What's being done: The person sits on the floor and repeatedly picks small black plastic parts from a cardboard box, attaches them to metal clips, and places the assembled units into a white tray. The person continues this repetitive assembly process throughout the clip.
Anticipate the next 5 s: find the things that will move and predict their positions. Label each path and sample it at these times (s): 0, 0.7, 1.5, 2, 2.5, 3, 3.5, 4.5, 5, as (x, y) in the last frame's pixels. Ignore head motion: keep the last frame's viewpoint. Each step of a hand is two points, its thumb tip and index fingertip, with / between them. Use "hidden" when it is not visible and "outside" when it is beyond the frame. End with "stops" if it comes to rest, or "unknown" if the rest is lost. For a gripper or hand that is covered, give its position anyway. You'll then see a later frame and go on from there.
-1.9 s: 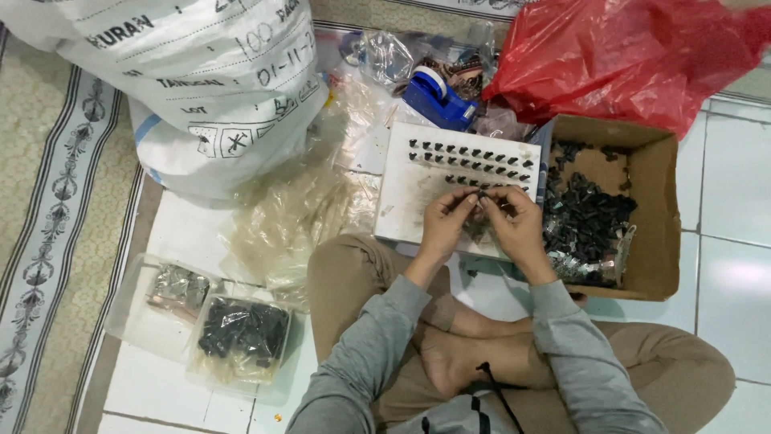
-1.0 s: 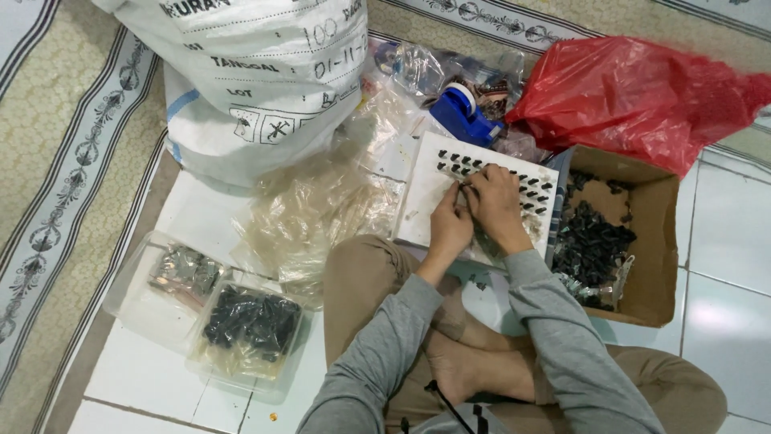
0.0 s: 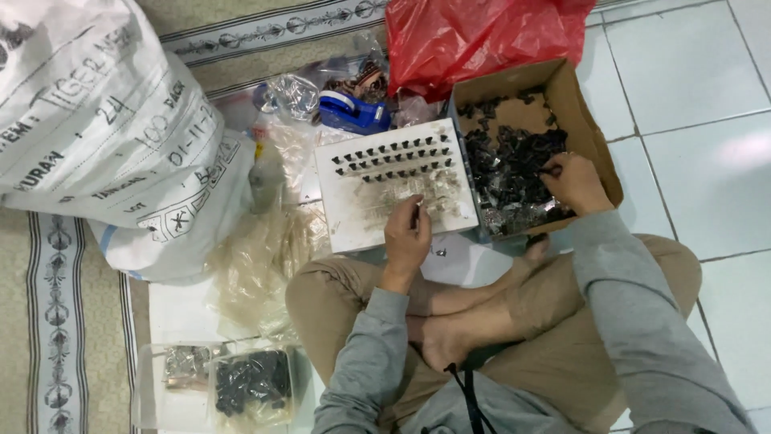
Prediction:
small black plastic part: hidden hidden hidden hidden (480, 202) (463, 199) (427, 209) (432, 204) (430, 199)
left hand: (421, 206)/(422, 195) (502, 232)/(509, 227) (511, 160)/(510, 141) (496, 153)/(497, 141) (476, 205)/(477, 195) (462, 204)/(464, 196) (425, 213)/(426, 205) (433, 205)/(432, 197) (430, 202)/(429, 194)
right hand: (544, 178)/(545, 169) (493, 177)/(490, 170) (509, 150)/(505, 149) (503, 153)/(498, 153) (488, 181)/(487, 175) (500, 161)/(498, 159) (449, 200)/(444, 200) (441, 200)/(436, 205) (438, 202)/(437, 189)

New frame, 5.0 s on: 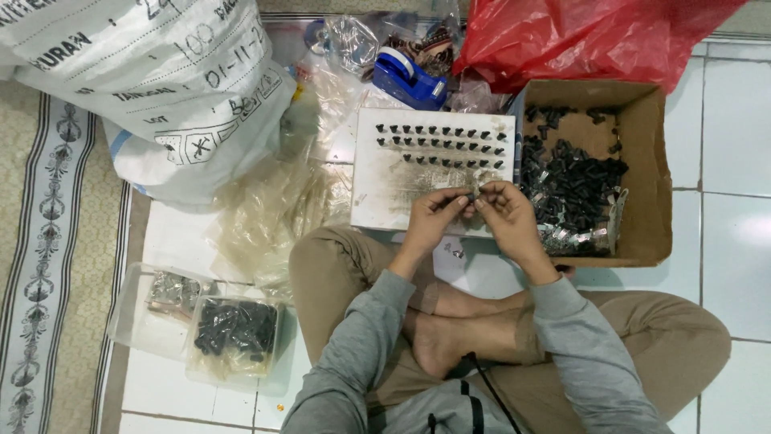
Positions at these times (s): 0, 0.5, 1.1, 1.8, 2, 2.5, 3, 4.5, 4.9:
small black plastic part: (471, 197) (471, 196) (469, 190) (401, 151) (403, 153) stops
left hand: (469, 199)/(470, 190) (467, 198)/(469, 188) (464, 191)/(464, 183) (395, 186)/(382, 162) (396, 184)/(386, 160) (397, 185)/(387, 159) (407, 179)/(401, 177) (536, 174)/(532, 174) (535, 176)/(531, 175)
right hand: (477, 201)/(480, 187) (475, 200)/(474, 193) (468, 201)/(471, 186) (404, 155)/(402, 150) (403, 154)/(400, 149) (402, 159)/(398, 150) (443, 153)/(444, 146) (564, 175)/(547, 175) (559, 180)/(547, 175)

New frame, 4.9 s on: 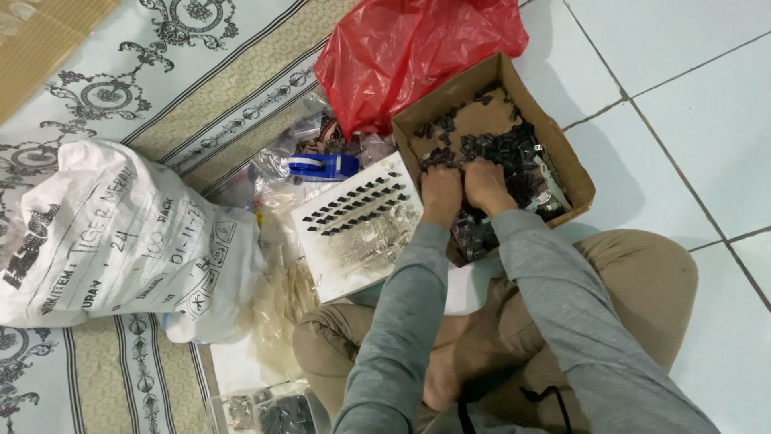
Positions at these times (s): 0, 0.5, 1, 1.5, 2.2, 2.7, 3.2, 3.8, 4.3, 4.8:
small black plastic part: hidden hidden (326, 277) (313, 277) (321, 280) (289, 279) (302, 255) stops
small metal clip: hidden hidden (377, 231) (325, 267) (331, 271) hidden hidden hidden hidden hidden
left hand: (448, 183)/(447, 183) (454, 194)/(453, 185) (330, 275)/(334, 269) (320, 275)/(320, 266) (319, 279)/(317, 271) (296, 282)/(293, 270) (305, 284)/(298, 262) (310, 282)/(302, 260) (304, 282)/(293, 266) (274, 323)/(256, 320)
right hand: (471, 174)/(465, 172) (473, 154)/(478, 151) (381, 232)/(378, 229) (326, 264)/(326, 267) (336, 267)/(337, 267) (303, 270)/(304, 266) (313, 247)/(309, 246) (319, 251)/(313, 246) (346, 267)/(341, 260) (393, 315)/(395, 309)

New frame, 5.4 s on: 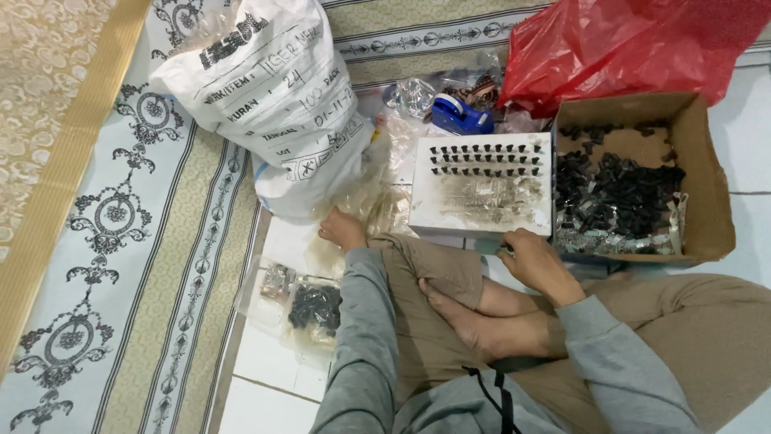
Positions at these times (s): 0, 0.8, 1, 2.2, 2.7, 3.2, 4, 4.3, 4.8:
clear plastic bag: (349, 221) (443, 233) (455, 231) (476, 237) (473, 236) (487, 250) (485, 242) (474, 233) (477, 246)
left hand: (339, 217)/(336, 210) (410, 208)/(412, 200) (370, 212)/(404, 200) (477, 239)/(485, 242) (476, 266)/(472, 260) (481, 258)/(481, 252) (487, 251)/(481, 239) (463, 246)/(460, 243) (466, 250)/(466, 248)
right hand: (501, 253)/(505, 249) (502, 228)/(490, 226) (509, 231)/(511, 235) (501, 262)/(497, 245) (495, 262)/(497, 260) (493, 243)/(487, 247) (506, 253)/(503, 221) (492, 249)/(489, 239) (486, 244)/(479, 245)

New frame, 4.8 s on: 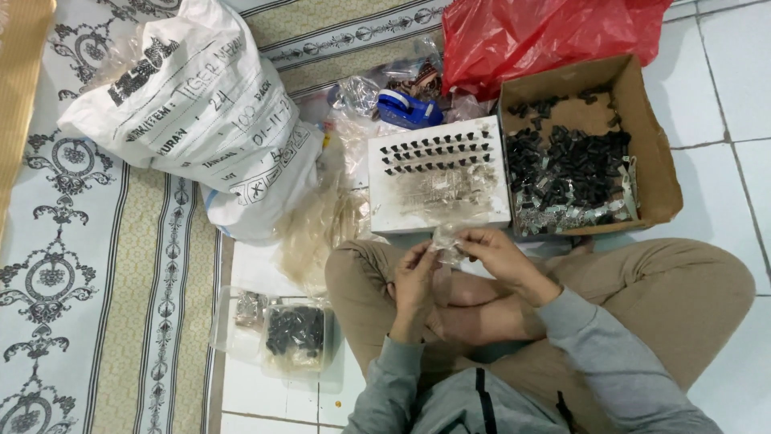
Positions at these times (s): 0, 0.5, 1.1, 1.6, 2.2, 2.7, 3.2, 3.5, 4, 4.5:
clear plastic bag: (446, 244) (445, 225) (431, 213) (414, 197) (411, 198) (407, 196) (398, 200) (403, 203) (392, 207) (386, 211)
black part with metal clip: (487, 158) (487, 158) (487, 158) (487, 158) (480, 159) (434, 200) (421, 203) (420, 206) (374, 218) hidden
left hand: (436, 249)/(436, 246) (442, 246)/(439, 253) (434, 240)/(435, 239) (435, 224)/(429, 217) (431, 217)/(427, 215) (424, 213)/(422, 204) (409, 210)/(411, 199) (402, 211)/(403, 202) (389, 216)/(383, 203) (381, 214)/(382, 208)
right hand: (454, 240)/(447, 243) (454, 250)/(454, 247) (455, 235)/(452, 217) (484, 166)/(484, 151) (478, 164)/(475, 159) (435, 203)/(434, 199) (424, 202)/(417, 188) (432, 204)/(433, 192) (424, 203)/(425, 198) (457, 176)/(463, 159)

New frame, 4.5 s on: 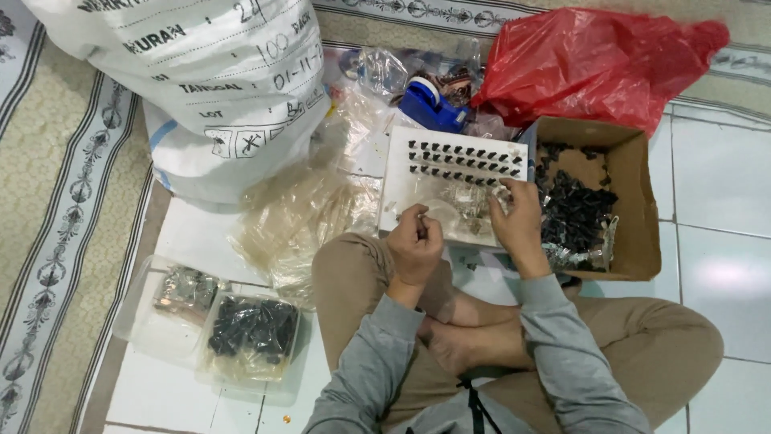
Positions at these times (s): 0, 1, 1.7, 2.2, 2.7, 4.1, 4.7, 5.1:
clear plastic bag: (429, 217) (425, 212) (424, 213) (429, 207) (424, 208) (422, 211) (406, 200) (409, 200)
small black plastic part: (435, 172) (435, 172) (435, 172) (435, 172) (435, 172) (426, 189) hidden hidden
black part with metal clip: (492, 182) (447, 208) hidden hidden hidden hidden hidden hidden
black part with metal clip: (458, 176) (458, 176) (458, 176) (460, 172) (438, 200) hidden hidden hidden
left hand: (421, 218)/(427, 212) (432, 205)/(435, 204) (414, 208)/(417, 204) (419, 202)/(419, 198) (417, 199)/(418, 197) (409, 196)/(411, 193) (385, 192)/(390, 190) (391, 193)/(395, 191)
right hand: (491, 196)/(502, 180) (447, 210)/(440, 202) (477, 187)/(483, 175) (461, 176)/(459, 170) (437, 202)/(432, 194) (429, 193)/(427, 184) (430, 178)/(429, 165) (420, 170)/(418, 165)

